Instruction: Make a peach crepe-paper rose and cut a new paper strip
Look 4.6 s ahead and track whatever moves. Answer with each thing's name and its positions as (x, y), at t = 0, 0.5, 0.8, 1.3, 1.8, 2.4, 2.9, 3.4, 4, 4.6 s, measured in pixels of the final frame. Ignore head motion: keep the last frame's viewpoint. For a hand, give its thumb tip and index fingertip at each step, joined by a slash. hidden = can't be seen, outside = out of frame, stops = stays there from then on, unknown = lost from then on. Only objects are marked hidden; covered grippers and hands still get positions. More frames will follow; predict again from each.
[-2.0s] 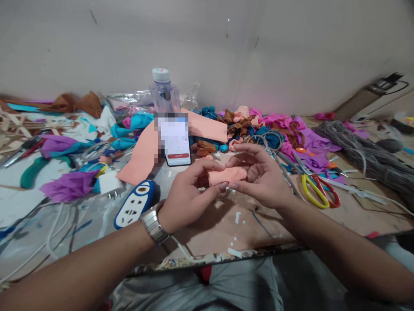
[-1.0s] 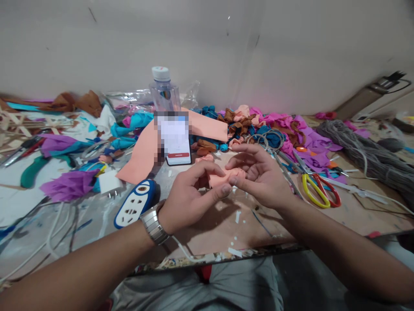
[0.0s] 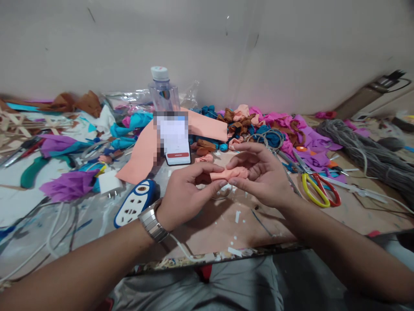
peach crepe-paper rose: (229, 175) (229, 173) (231, 175) (235, 175) (233, 179) (233, 177) (238, 187) (234, 191) (239, 180) (233, 191)
left hand: (226, 183)/(223, 171) (224, 176)/(222, 169) (230, 188)/(228, 169) (228, 179)/(225, 180) (225, 174)/(221, 174) (228, 184)/(227, 182) (235, 191)/(230, 206) (234, 190)/(234, 207) (231, 185)/(227, 196) (234, 188)/(225, 206)
right hand: (229, 182)/(235, 150) (230, 181)/(237, 150) (232, 180)/(237, 150) (231, 185)/(237, 154) (229, 188)/(234, 159) (228, 185)/(232, 151) (235, 200)/(229, 163) (235, 202)/(227, 166) (231, 189)/(227, 152) (233, 202)/(225, 165)

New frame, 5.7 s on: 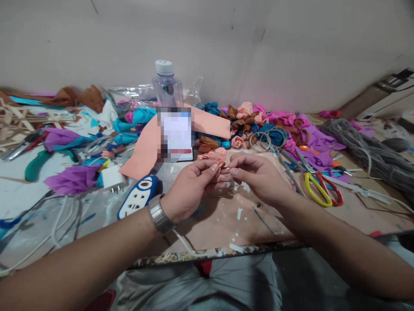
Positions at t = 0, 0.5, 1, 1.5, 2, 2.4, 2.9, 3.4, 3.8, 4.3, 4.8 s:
peach crepe-paper rose: (217, 161) (226, 164) (229, 165) (223, 162) (226, 164) (217, 159) (213, 156) (224, 163) (225, 163) (237, 174) (238, 179)
left hand: (225, 165)/(227, 167) (227, 167)/(220, 170) (224, 173)/(223, 173) (223, 171)/(220, 169) (228, 176)/(224, 171) (224, 168)/(215, 163) (223, 166)/(206, 164) (226, 173)/(227, 171) (223, 170)/(225, 170) (230, 178)/(231, 176) (234, 181)/(231, 192)
right hand: (228, 171)/(229, 170) (225, 176)/(228, 176) (225, 178)/(227, 176) (226, 180)/(228, 180) (225, 175)/(227, 176) (230, 175)/(230, 170) (234, 172)/(229, 156) (225, 175)/(227, 177) (233, 172)/(241, 141) (228, 179)/(237, 135) (233, 188)/(236, 140)

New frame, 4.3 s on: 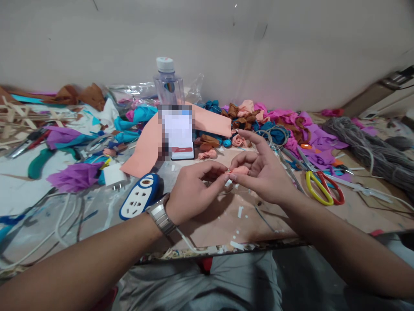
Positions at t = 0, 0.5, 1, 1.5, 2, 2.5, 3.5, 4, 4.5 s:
peach crepe-paper rose: (238, 172) (239, 177) (240, 172) (241, 179) (242, 185) (228, 163) (222, 153) (224, 154) (232, 162)
left hand: (231, 176)/(232, 174) (235, 179)/(231, 190) (228, 182)/(226, 186) (234, 184)/(227, 198) (241, 189)/(235, 205) (231, 171)/(232, 179) (228, 166)/(224, 165) (228, 167)/(222, 164) (234, 174)/(230, 170)
right hand: (229, 177)/(238, 133) (234, 186)/(237, 138) (232, 180)/(237, 135) (234, 187)/(230, 148) (240, 197)/(231, 151) (250, 159)/(253, 141) (232, 168)/(231, 165) (230, 174)/(236, 149) (229, 173)/(237, 144)

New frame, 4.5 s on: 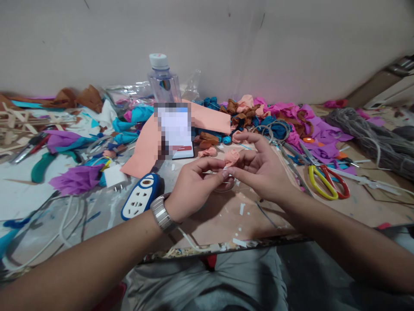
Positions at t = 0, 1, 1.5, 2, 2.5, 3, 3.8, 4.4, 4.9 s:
peach crepe-paper rose: (231, 159) (235, 174) (230, 171) (215, 157) (216, 159) (215, 156) (234, 135) (250, 128) (249, 131)
left hand: (233, 171)/(230, 167) (232, 172)/(231, 180) (233, 183)/(228, 155) (218, 160)/(214, 149) (221, 165)/(220, 151) (220, 165)/(214, 150) (213, 160)/(213, 156) (232, 194)/(235, 195) (225, 193)/(232, 193)
right hand: (228, 171)/(236, 141) (228, 182)/(228, 181) (227, 178)/(226, 160) (218, 179)/(220, 178) (213, 177)/(215, 179) (217, 167)/(212, 170) (226, 148)/(233, 153) (252, 135)/(259, 139) (250, 131)/(255, 142)

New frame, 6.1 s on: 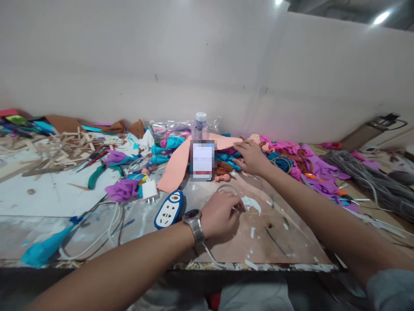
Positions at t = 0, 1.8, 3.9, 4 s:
long peach crepe-paper strip: (184, 152) (237, 216) (251, 245) (251, 245)
left hand: (240, 210)/(244, 212) (250, 219)/(254, 210) (255, 210)/(245, 211) (254, 210)/(243, 211)
right hand: (233, 159)/(231, 148) (259, 175)/(268, 172) (246, 200)/(247, 203) (247, 202)/(247, 204)

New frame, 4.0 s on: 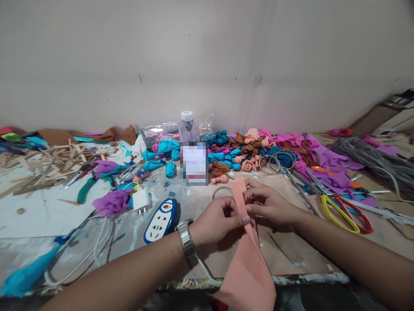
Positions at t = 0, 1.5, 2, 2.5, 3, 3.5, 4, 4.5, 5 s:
long peach crepe-paper strip: (249, 263) (250, 260) (248, 251) (247, 241) (253, 242) (255, 243) (255, 242) (265, 250) (269, 254)
left hand: (253, 218)/(242, 217) (248, 203)/(241, 210) (238, 195)/(235, 201) (220, 183)/(219, 190) (223, 183)/(221, 187) (236, 193)/(231, 190) (237, 193)/(231, 192) (230, 188)/(241, 195) (250, 225)/(261, 213)
right hand: (244, 208)/(246, 209) (244, 201)/(249, 205) (249, 189)/(253, 197) (259, 172)/(261, 177) (259, 169)/(261, 176) (251, 180)/(255, 178) (248, 191)/(242, 187) (263, 231)/(255, 228) (261, 234)/(258, 227)

